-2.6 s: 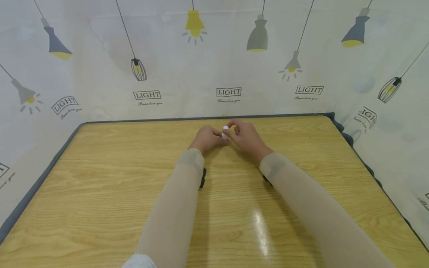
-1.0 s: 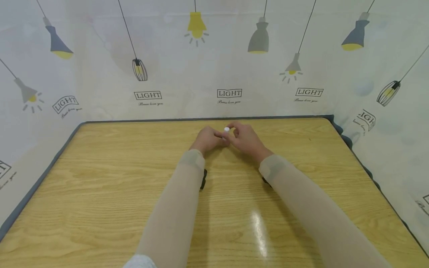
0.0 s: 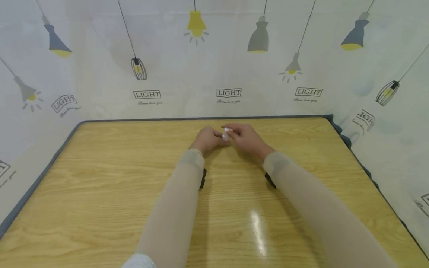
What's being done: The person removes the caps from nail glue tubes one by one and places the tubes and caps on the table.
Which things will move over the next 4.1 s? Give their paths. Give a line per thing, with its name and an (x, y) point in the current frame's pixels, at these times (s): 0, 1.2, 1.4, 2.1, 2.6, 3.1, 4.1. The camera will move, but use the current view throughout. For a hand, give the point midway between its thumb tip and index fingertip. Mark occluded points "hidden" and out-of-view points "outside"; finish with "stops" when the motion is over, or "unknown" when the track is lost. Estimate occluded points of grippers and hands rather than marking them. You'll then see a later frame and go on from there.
small white nail glue cap: (227, 130) (228, 130) (228, 130) (232, 126) (236, 132) (237, 139) (236, 136)
right hand: (224, 129) (226, 132) (227, 132) (231, 128) (239, 135) (239, 141) (236, 140)

